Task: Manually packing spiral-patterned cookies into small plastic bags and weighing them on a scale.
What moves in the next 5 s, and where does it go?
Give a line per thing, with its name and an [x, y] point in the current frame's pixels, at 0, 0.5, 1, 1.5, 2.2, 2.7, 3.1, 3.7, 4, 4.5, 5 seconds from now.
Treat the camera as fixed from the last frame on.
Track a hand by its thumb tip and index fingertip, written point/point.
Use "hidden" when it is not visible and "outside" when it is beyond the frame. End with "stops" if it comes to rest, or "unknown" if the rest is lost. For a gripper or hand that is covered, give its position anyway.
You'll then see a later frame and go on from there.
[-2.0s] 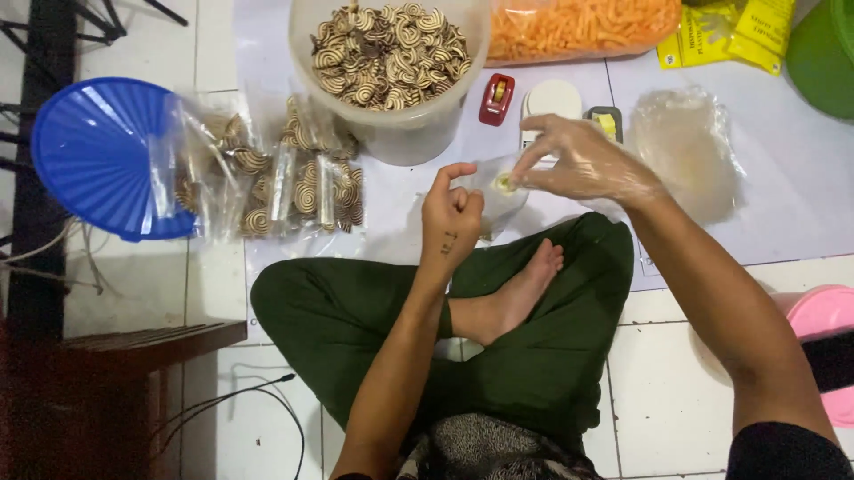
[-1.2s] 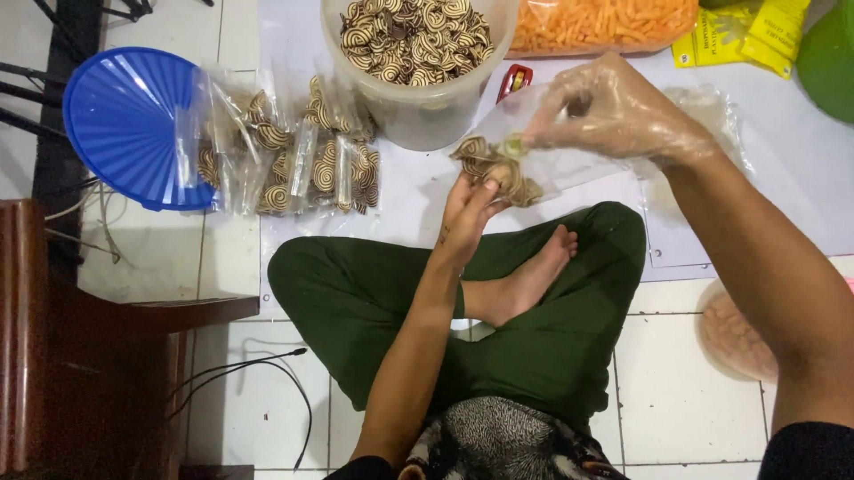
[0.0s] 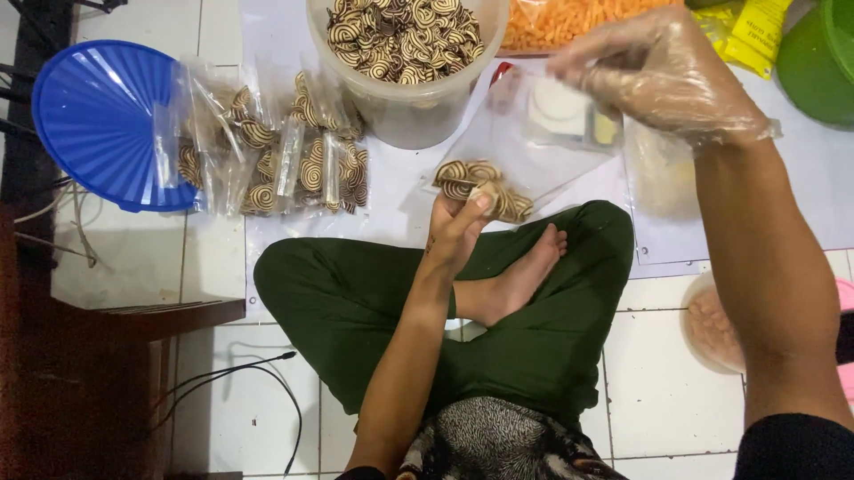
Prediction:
clear plastic bag of spiral cookies: [504, 163] [497, 186] [512, 192] [506, 188] [511, 220] [497, 207] [486, 193] [491, 194] [482, 204] [489, 203] [488, 196]
small pale yellow sachet: [484, 197] [500, 196] [523, 218] [510, 221] [502, 243] [491, 229] [485, 223] [484, 220] [484, 219] [484, 217] [477, 210]
left hand: [482, 201]/[489, 179] [461, 199]/[471, 168] [482, 168]/[470, 145] [447, 161]/[463, 174] [492, 200]/[478, 206] [439, 198]/[453, 208] [453, 185]/[441, 174] [471, 187]/[468, 168] [449, 177]/[463, 164] [439, 189]/[458, 183] [447, 180]/[457, 167]
right hand: [576, 85]/[563, 63] [546, 128]/[524, 130] [565, 146]/[542, 141] [574, 147]/[541, 153] [495, 154]/[497, 163] [612, 148]/[604, 87] [532, 166]/[518, 181] [520, 171]/[518, 162] [540, 180]/[526, 167] [568, 185]/[547, 181] [548, 170]/[539, 155]

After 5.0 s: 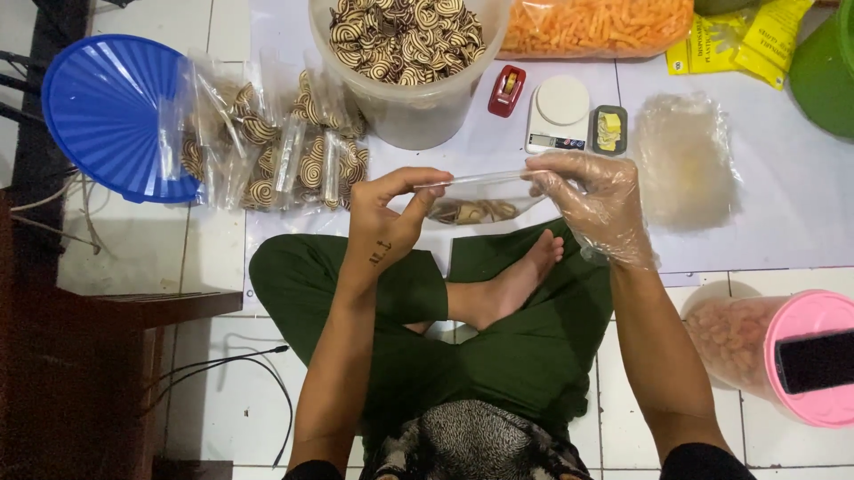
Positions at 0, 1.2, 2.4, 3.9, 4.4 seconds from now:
left hand: [439, 183]/[449, 170] [419, 178]/[442, 172] [426, 173]/[431, 156] [429, 178]/[433, 166] [436, 180]/[445, 175]
right hand: [541, 177]/[532, 161] [536, 177]/[525, 169] [529, 175]/[523, 162] [531, 180]/[526, 161] [504, 192]/[502, 176]

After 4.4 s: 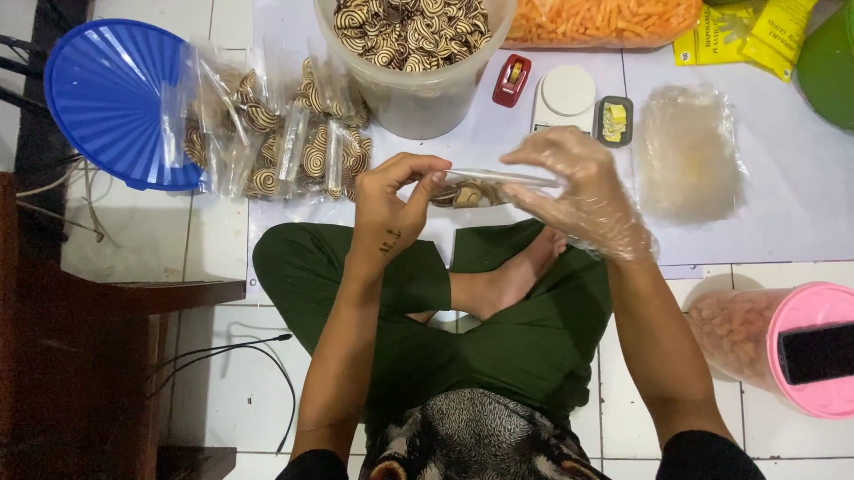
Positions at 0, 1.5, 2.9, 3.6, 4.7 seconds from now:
clear plastic bag of spiral cookies: [478, 191] [487, 193] [485, 197] [485, 206] [472, 204]
small pale yellow sachet: [468, 196] [483, 205] [484, 204] [483, 216] [470, 214]
left hand: [440, 170]/[449, 164] [442, 166]/[451, 161] [463, 183]/[467, 170] [455, 190]/[474, 193] [459, 183]/[461, 169]
right hand: [509, 182]/[507, 165] [554, 166]/[547, 159] [519, 185]/[509, 171] [524, 201]/[518, 188] [489, 187]/[488, 181]

